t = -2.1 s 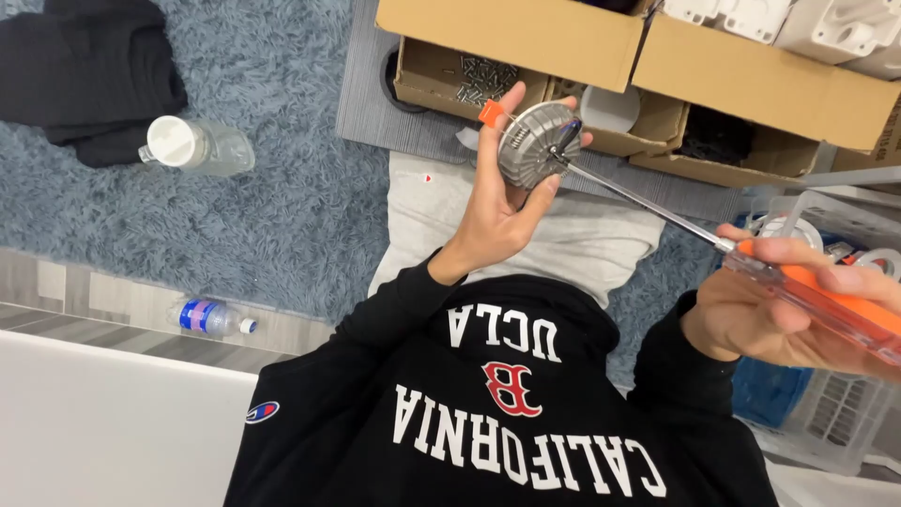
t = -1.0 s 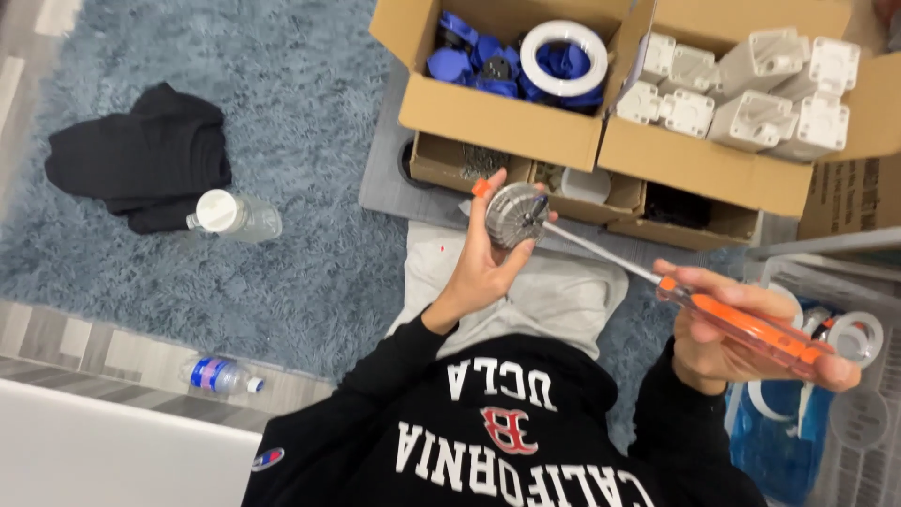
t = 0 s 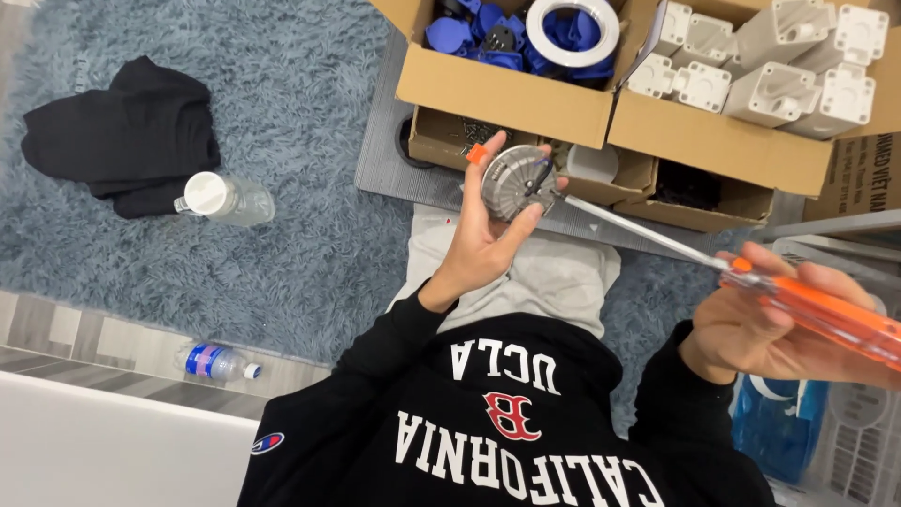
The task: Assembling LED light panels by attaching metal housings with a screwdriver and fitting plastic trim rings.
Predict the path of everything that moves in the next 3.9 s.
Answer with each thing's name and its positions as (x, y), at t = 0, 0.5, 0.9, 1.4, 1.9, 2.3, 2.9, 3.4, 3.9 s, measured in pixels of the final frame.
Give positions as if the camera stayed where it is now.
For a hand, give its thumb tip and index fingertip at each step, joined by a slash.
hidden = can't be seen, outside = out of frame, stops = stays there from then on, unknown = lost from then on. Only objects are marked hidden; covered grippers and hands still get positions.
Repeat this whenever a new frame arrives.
orange-handled screwdriver: (753, 277) (751, 283) (724, 291) (701, 285) (724, 302) (496, 295) (524, 295) stops
round metal LED housing: (518, 183) (524, 179) (525, 181) (524, 186) (497, 171) (511, 203) (552, 220) (559, 217) (564, 223)
left hand: (536, 214)/(507, 135) (542, 206)/(509, 131) (541, 210)/(513, 131) (538, 216)/(519, 144) (513, 199)/(492, 128) (518, 220)/(506, 149) (558, 247)/(539, 179) (548, 229)/(516, 205) (540, 228)/(537, 201)
right hand: (789, 304)/outside (782, 316)/(895, 361) (732, 319)/(785, 295) (782, 342)/(821, 315) (723, 324)/outside (498, 305)/(484, 285) (561, 240)/(573, 212) (564, 230)/(594, 206) (592, 226)/(596, 228)

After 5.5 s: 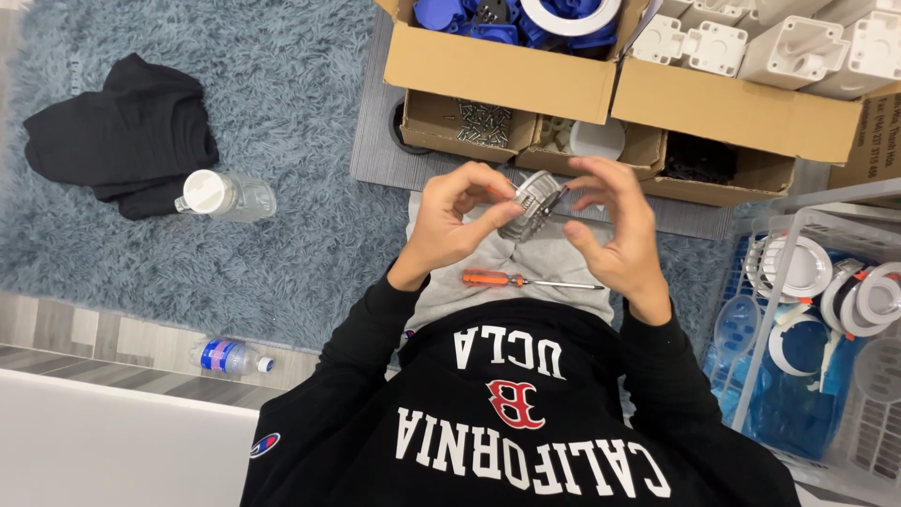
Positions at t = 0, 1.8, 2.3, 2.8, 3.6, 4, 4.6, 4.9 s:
round metal LED housing: (532, 206) (462, 25) stops
round metal LED housing: hidden hidden hidden hidden (764, 256) (649, 228) (618, 218) (584, 224)
white plastic trim ring: hidden hidden hidden hidden (708, 256) (598, 244) (583, 234) (541, 215)
small white ring: (880, 293) hidden (860, 354) (812, 370) stops
right hand: (563, 221)/(584, 156) (865, 330)/(888, 336) (815, 358)/(840, 370) (840, 298)/(863, 299) (740, 245)/(731, 221) (653, 216)/(626, 196) (612, 235)/(599, 209) (578, 233)/(578, 203)

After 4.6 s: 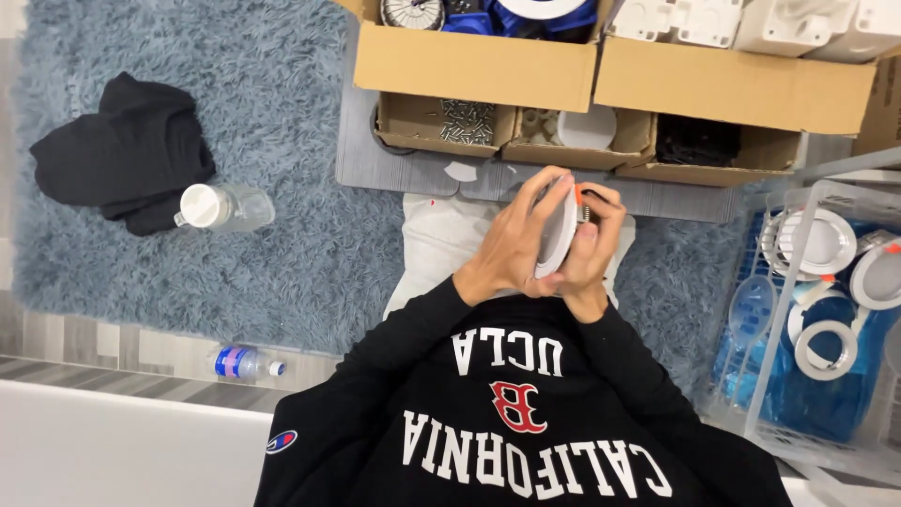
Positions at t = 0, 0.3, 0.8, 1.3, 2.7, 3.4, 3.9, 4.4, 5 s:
round metal LED housing: (579, 225) (545, 234) (581, 234) (595, 204) (580, 200) stops
white plastic trim ring: (558, 232) (513, 213) (461, 205) (481, 257) (526, 274) (510, 259) (491, 228) (541, 241) (541, 210)
white diffuser disc: hidden hidden (486, 256) (486, 256) hidden (572, 244) (584, 133) stops
left hand: (559, 278)/(565, 177) (485, 224)/(530, 162) (401, 195)/(473, 175) (470, 254)/(498, 239) (522, 273)/(533, 283) (490, 263)/(536, 242) (456, 219)/(489, 199) (469, 222)/(500, 188) (503, 236)/(507, 197)
right hand: (587, 232)/(577, 203) (550, 233)/(551, 199) (585, 255)/(580, 203) (558, 237)/(627, 190) (569, 244)/(639, 204) (589, 233)/(588, 225) (621, 176)/(620, 165) (583, 230)/(577, 227) (590, 230)/(614, 197)

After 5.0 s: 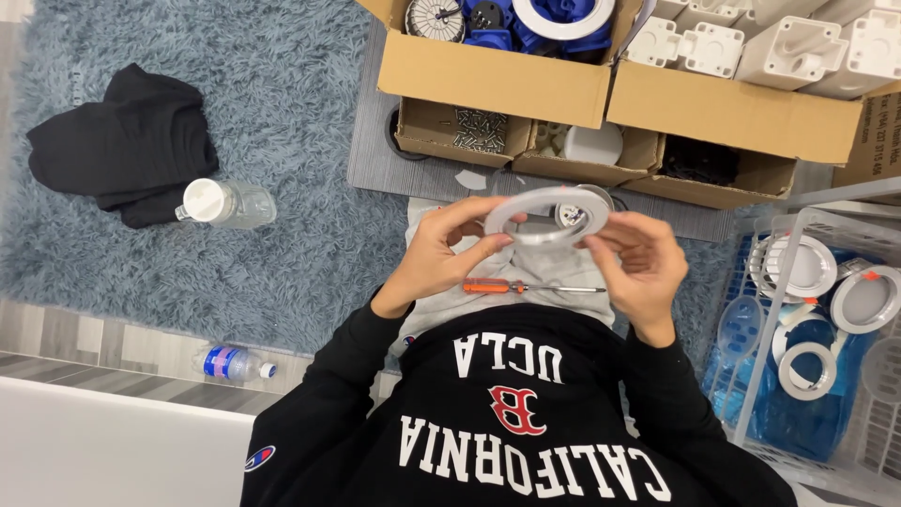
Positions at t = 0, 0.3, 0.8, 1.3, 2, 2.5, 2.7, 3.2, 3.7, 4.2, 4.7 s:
orange-handled screwdriver: (527, 287) (527, 287) (527, 287) (521, 287) (514, 290) (669, 265) (710, 246) (697, 209) (674, 195) (669, 167) (679, 172)
white plastic trim ring: (546, 217) (559, 246) (556, 221) (514, 68) hidden hidden hidden hidden hidden hidden hidden
left hand: (509, 240)/(515, 201) (508, 240)/(515, 227) (510, 243)/(513, 215) (458, 60)/(456, 37) (499, 76)/(487, 70) (563, 246)/(551, 188) (584, 256)/(559, 183) (588, 245)/(556, 185) stops
right hand: (591, 239)/(616, 208) (589, 237)/(603, 230) (585, 243)/(603, 221) (505, 305)/(497, 283) (505, 305)/(501, 283) (654, 306)/(760, 266) (721, 277)/(831, 278) (699, 232)/(803, 235) (663, 227)/(755, 227) (639, 205)/(736, 171) (647, 205)/(740, 181)

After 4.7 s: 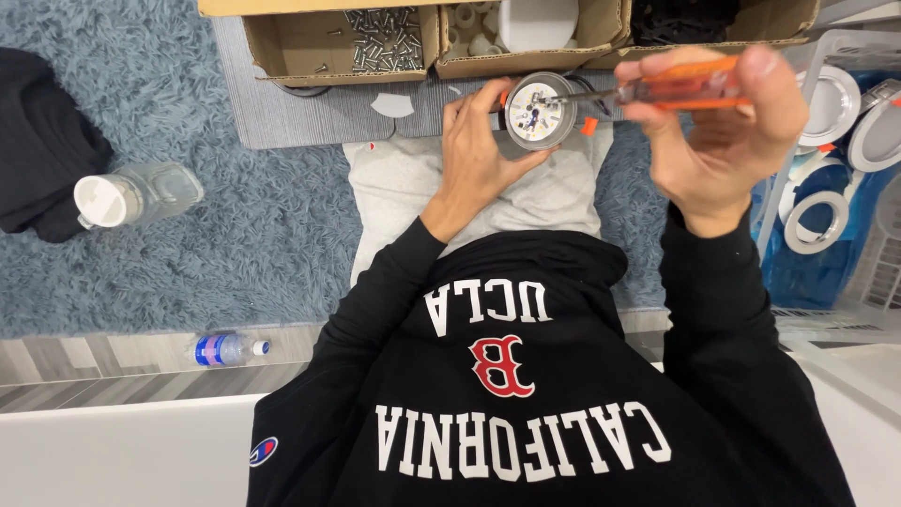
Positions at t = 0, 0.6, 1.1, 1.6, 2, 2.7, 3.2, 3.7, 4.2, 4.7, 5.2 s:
orange-handled screwdriver: (648, 90) (699, 136) (683, 118) (654, 120) (650, 124) (642, 131) (641, 123) (587, 130) (730, 297) (542, 376) (532, 374)
round metal LED housing: (539, 111) (538, 107) (541, 109) (540, 106) (540, 107) (539, 107) (539, 106) (539, 96) (544, 91) stops
left hand: (553, 143)/(505, 80) (546, 143)/(508, 76) (549, 142)/(510, 75) (552, 138)/(507, 75) (550, 136)/(506, 74) (546, 138)/(506, 73) (546, 137)/(507, 73) (545, 137)/(510, 60) (549, 126)/(516, 53) stops
right hand: (620, 103)/(749, 64) (668, 153)/(851, 187) (652, 131)/(782, 106) (615, 130)/(735, 105) (622, 134)/(739, 117) (622, 140)/(744, 139) (619, 139)/(729, 126) (570, 140)/(597, 126) (654, 238)/(849, 227) (609, 470)/(614, 411) (606, 444)/(613, 387)

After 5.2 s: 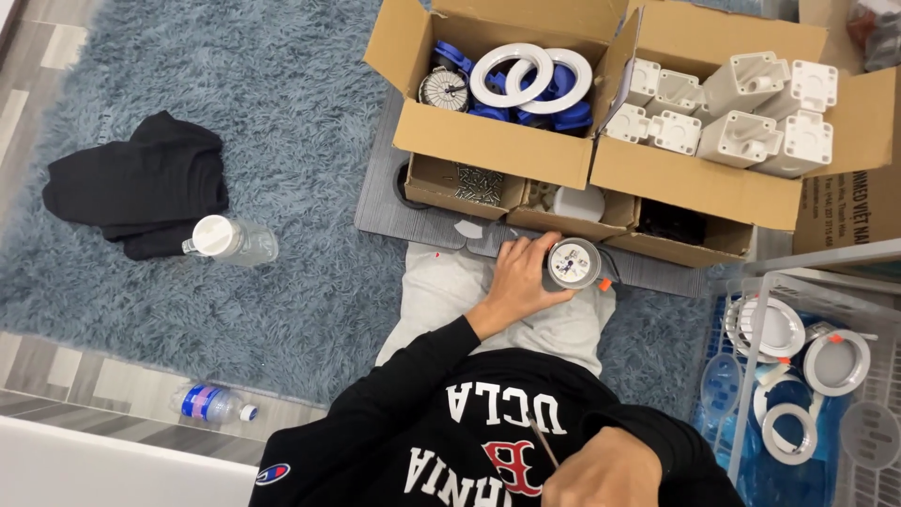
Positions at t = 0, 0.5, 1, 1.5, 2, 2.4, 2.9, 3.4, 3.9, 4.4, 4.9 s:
orange-handled screwdriver: (549, 451) (569, 394) (592, 330) (614, 307) (610, 302) (592, 304) (663, 348) (706, 345) (663, 329) (635, 349) (622, 335)
round metal LED housing: (573, 263) (571, 267) (543, 282) (562, 277) (556, 276) (540, 268) (514, 245) (506, 230) (500, 228) (501, 224) (495, 217)
left hand: (574, 289)/(557, 237) (571, 292)/(555, 232) (564, 317)/(541, 224) (543, 292)/(525, 238) (548, 297)/(537, 245) (529, 271)/(536, 232) (503, 250)/(511, 205) (515, 268)/(489, 191) (515, 262)/(475, 190) (518, 260)/(488, 197) (506, 253)/(487, 192)
right hand: outside/(614, 498) outside/(628, 490) (564, 308)/(574, 285) (574, 292)/(596, 284) (568, 295)/(594, 278) (555, 296)/(572, 272) (717, 354)/(670, 321) (782, 407)/(804, 363) (713, 392)/(748, 353) (661, 412)/(698, 382) (639, 377)/(652, 350)

